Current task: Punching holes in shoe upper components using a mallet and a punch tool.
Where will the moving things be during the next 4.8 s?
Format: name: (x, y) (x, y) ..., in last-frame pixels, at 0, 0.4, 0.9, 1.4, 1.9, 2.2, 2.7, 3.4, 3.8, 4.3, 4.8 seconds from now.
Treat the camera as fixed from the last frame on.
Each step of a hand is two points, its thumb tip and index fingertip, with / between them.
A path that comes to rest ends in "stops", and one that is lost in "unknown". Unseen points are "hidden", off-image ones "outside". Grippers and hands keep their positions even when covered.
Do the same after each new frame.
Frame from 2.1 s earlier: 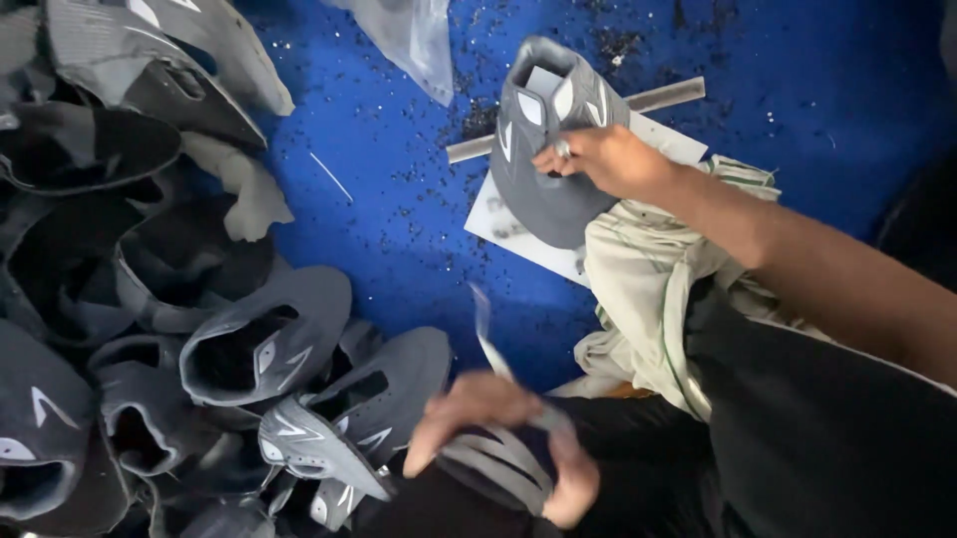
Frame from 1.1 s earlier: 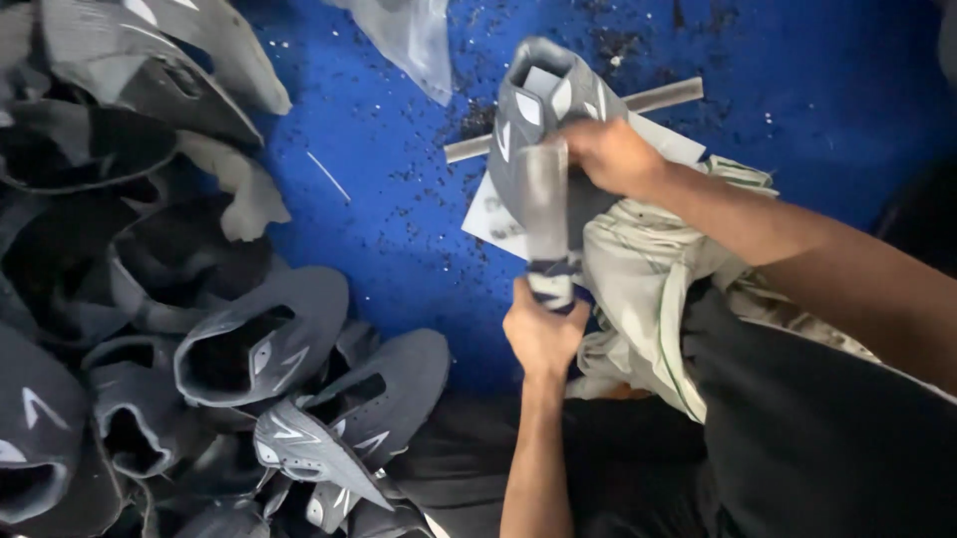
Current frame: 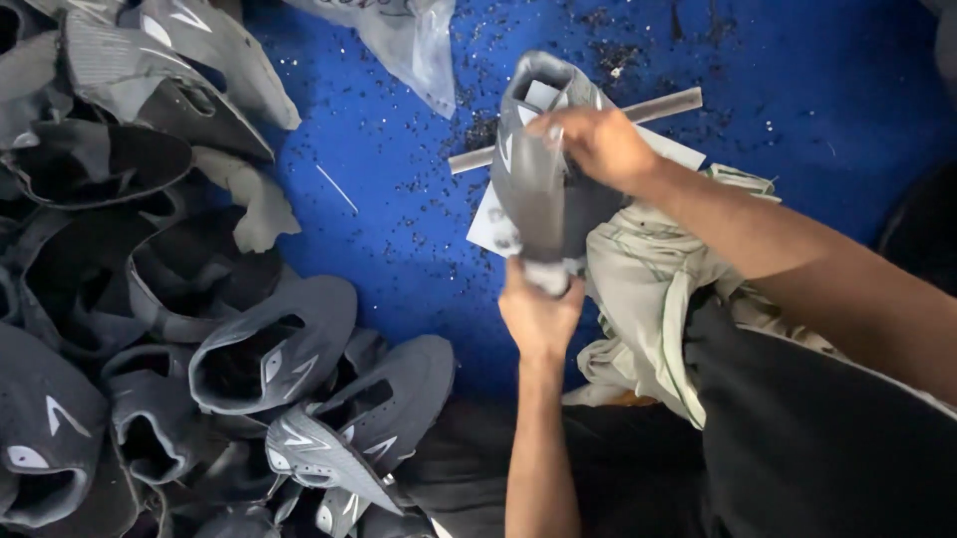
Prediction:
flat metal bar mallet with wrapped handle: (541, 232) (455, 448) (480, 302) (475, 384) (464, 411) (452, 294) (459, 263) (383, 455) (514, 310) (585, 409) (585, 409)
thin metal hole punch: (556, 138) (554, 87) (548, 100) (529, 183) (533, 156) (526, 119) (530, 98) (533, 84) (547, 95) (636, 101) (639, 156)
gray shoe upper with white markings: (556, 142) (556, 142) (556, 142) (556, 142) (556, 142) (556, 142) (556, 142) (556, 142) (556, 142) (610, 149) outside
left hand: (569, 278)/(538, 276) (551, 329)/(508, 332) (539, 332)/(511, 330) (547, 327)/(519, 319) (540, 313)/(506, 312) (540, 320)/(500, 316) (537, 305)/(503, 302) (520, 343)/(473, 354) (562, 344)/(530, 331) (533, 165)/(494, 149) (444, 302)/(451, 287)
right hand: (557, 134)/(539, 125) (548, 93)/(539, 94) (541, 111)/(536, 105) (536, 181)/(525, 183) (530, 157)/(521, 160) (519, 119)/(514, 127) (516, 114)/(510, 119) (524, 81)/(521, 90) (541, 104)/(528, 100) (631, 108)/(621, 99) outside

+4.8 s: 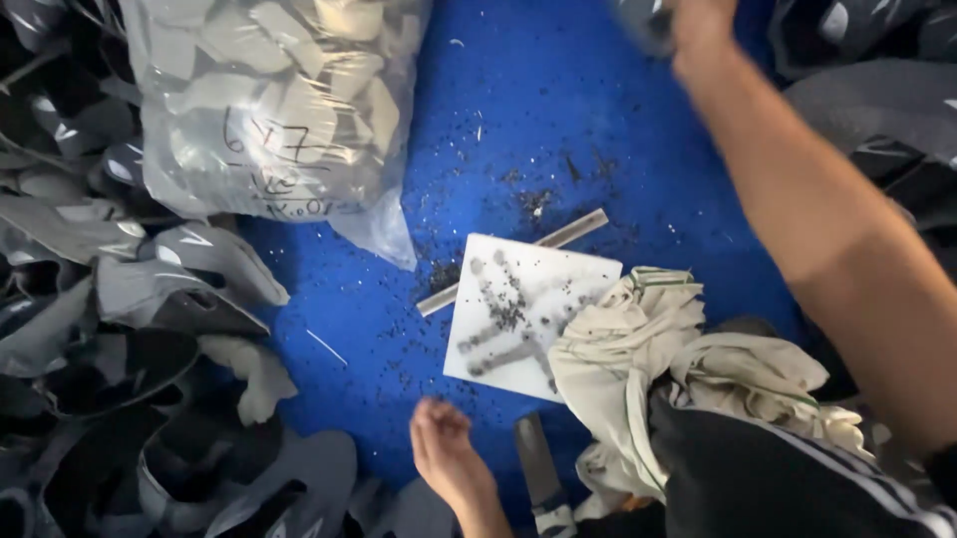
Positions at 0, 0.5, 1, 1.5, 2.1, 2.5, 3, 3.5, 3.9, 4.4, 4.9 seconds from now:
flat metal bar mallet with wrapped handle: (543, 478) (543, 478) (543, 478) (543, 478) (487, 482) (465, 456) (465, 456) (465, 456) (465, 456) (463, 470) (480, 371)
thin metal hole punch: (565, 259) (576, 319) hidden hidden (503, 257) (603, 288) (707, 343) (664, 240) (498, 244) (502, 268) (510, 273)
gray shoe upper with white markings: (882, 112) (528, 374) (492, 274) (477, 281) (454, 296) stops
left hand: (418, 422)/(425, 405) (483, 374)/(472, 361) (467, 332)/(484, 299) (537, 380)/(520, 338) (552, 500)/(501, 458) (564, 476)/(515, 429) (681, 375)/(688, 369) (666, 389)/(673, 363) (574, 480)/(504, 437) (556, 505)/(481, 447) (549, 408)/(516, 396)
right hand: (660, 18)/(665, 9) (581, 346)/(562, 333) (557, 243)/(504, 228) (556, 289)/(540, 275) (496, 264)/(493, 268) (585, 317)/(580, 299) (714, 352)/(696, 338) (661, 264)/(657, 262) (494, 255)/(491, 262) (504, 272)/(502, 276) (523, 278)/(504, 273)

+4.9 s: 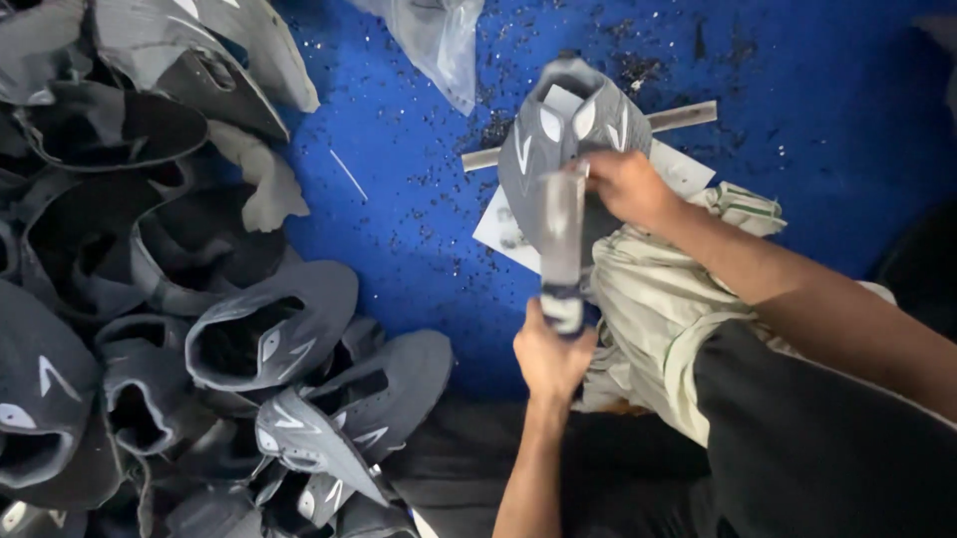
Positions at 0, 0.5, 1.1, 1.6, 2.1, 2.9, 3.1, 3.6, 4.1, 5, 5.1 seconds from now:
flat metal bar mallet with wrapped handle: (562, 262) (395, 425) (464, 283) (535, 257) (557, 238) (520, 294) (454, 326) (498, 269) (499, 259) (538, 225) (517, 246)
thin metal hole punch: (580, 169) (580, 129) (576, 121) (577, 115) (585, 117) (580, 83) (546, 142) (550, 128) (554, 114) (553, 102) (552, 101)
left hand: (589, 322)/(554, 301) (557, 381)/(493, 356) (551, 335)/(514, 326) (576, 304)/(546, 297) (591, 288)/(558, 281) (566, 333)/(535, 331) (552, 364)/(509, 365) (557, 313)/(530, 313) (560, 307)/(530, 306) (563, 281)/(535, 275) (564, 293)/(534, 285)
right hand: (593, 178)/(572, 166) (574, 136)/(566, 145) (569, 118)/(559, 129) (569, 125)/(561, 129) (584, 124)/(567, 125) (570, 91)/(562, 90) (539, 148)/(534, 153) (537, 137)/(532, 145) (543, 126)/(535, 139) (548, 138)/(530, 131) (543, 102)/(535, 105)

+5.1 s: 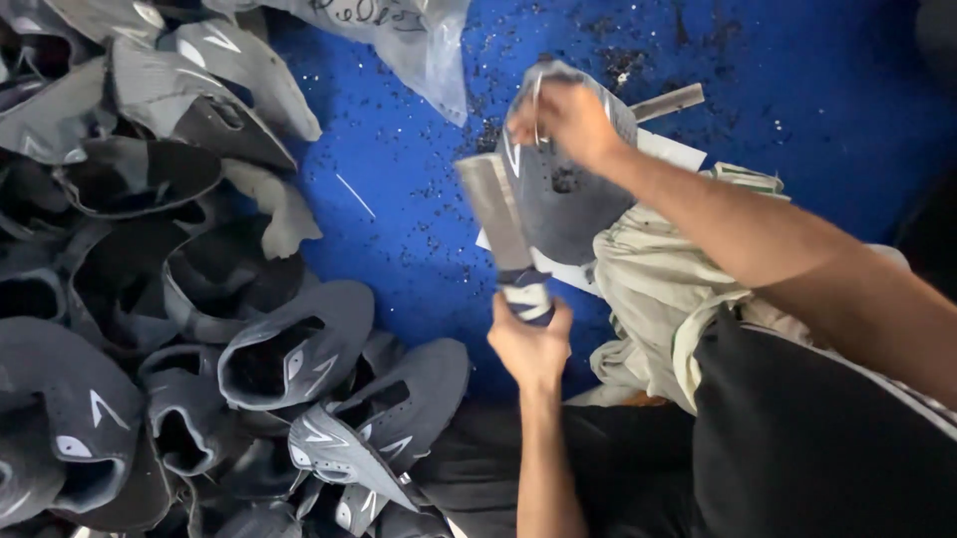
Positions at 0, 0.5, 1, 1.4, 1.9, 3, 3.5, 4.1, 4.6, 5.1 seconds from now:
flat metal bar mallet with wrapped handle: (508, 251) (523, 227) (554, 375) stops
thin metal hole punch: (537, 108) (542, 121) (633, 97) outside (624, 202) (683, 100) (722, 91) (672, 106) (626, 119) (581, 135)
gray shoe upper with white markings: hidden hidden outside outside (570, 217) (550, 151) (550, 151) (559, 176) (563, 154) (563, 154)
left hand: (559, 293)/(529, 287) (566, 288)/(528, 279) (521, 188)/(479, 185) (404, 287)/(396, 276) (551, 236)/(435, 185) (504, 236)/(510, 203) (506, 224)/(479, 178) (554, 265)/(572, 228) (572, 316)/(560, 274) (580, 412)/(544, 367)
right hand: (528, 110)/(520, 113) (559, 125)/(540, 111) (625, 111)/(613, 94) (920, 95)/(937, 64) (614, 234)/(620, 206) (679, 119)/(660, 112) (694, 122)/(713, 122) (647, 239)/(606, 212) (624, 145)/(610, 144) (574, 144)/(570, 147)

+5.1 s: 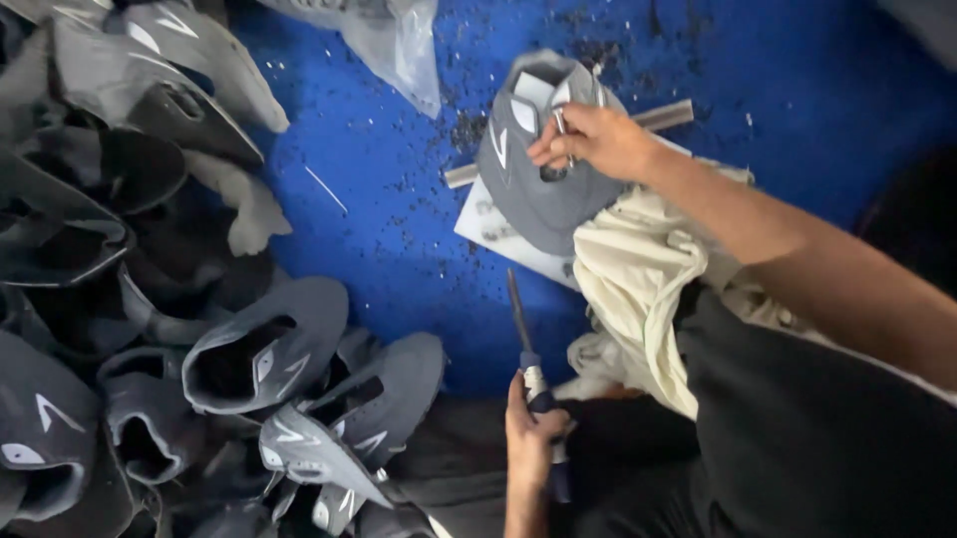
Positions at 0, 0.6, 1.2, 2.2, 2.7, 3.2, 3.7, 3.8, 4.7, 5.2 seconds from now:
flat metal bar mallet with wrapped handle: (535, 381) (559, 248) (451, 488) (486, 241) (529, 244) (546, 182) (381, 374) (420, 502) (518, 233) (518, 219)
thin metal hole punch: (564, 134) (561, 132) (560, 130) (569, 83) (572, 99) (547, 115) (523, 130) (524, 136) (531, 150) (531, 119)
left hand: (563, 417)/(525, 371) (579, 319)/(545, 296) (534, 404)/(462, 404) (558, 296)/(520, 287) (576, 283)/(538, 270) (568, 256)/(532, 247) (518, 370)/(470, 369) (513, 397)/(450, 391) (548, 283)/(520, 283) (542, 281)/(514, 279)
right hand: (557, 143)/(552, 146) (582, 188)/(560, 187) (555, 129)/(547, 140) (554, 101)/(545, 107) (574, 112)/(553, 108) (566, 102)/(541, 97) (516, 145)/(513, 149) (518, 145)/(515, 150) (530, 159)/(518, 158) (533, 142)/(523, 146)

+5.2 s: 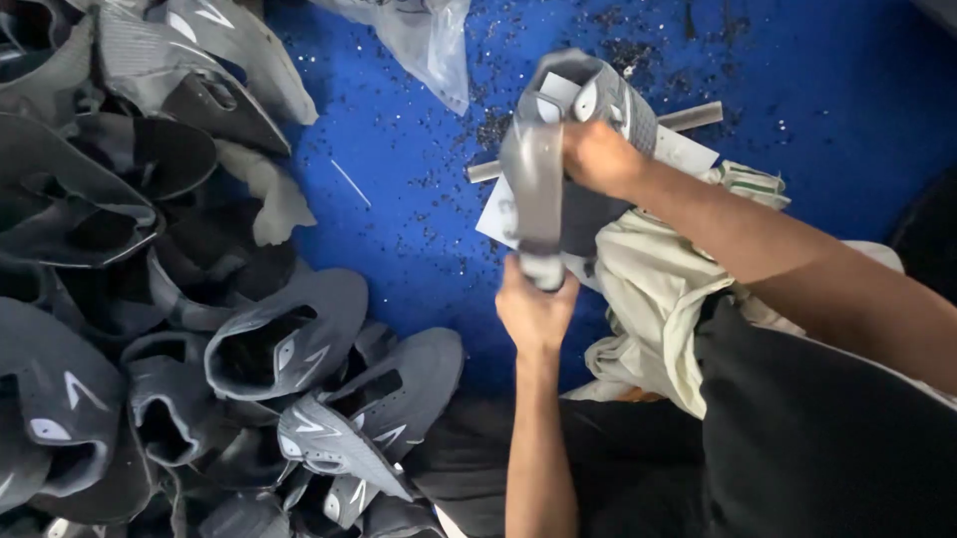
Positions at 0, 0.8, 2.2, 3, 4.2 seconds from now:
flat metal bar mallet with wrapped handle: (540, 217) (483, 257) (601, 402) (601, 402) (566, 361)
thin metal hole punch: (555, 120) (557, 68) outside (613, 44) (588, 137)
gray shoe upper with white markings: hidden hidden outside (565, 59) (581, 152)
left hand: (562, 280)/(534, 277) (564, 310)/(524, 302) (472, 218)/(474, 170) (520, 133)/(549, 84) (591, 385)/(531, 335)
right hand: (557, 143)/(546, 146) (544, 72)/(538, 83) outside (636, 71)/(590, 27) (584, 152)/(583, 154)

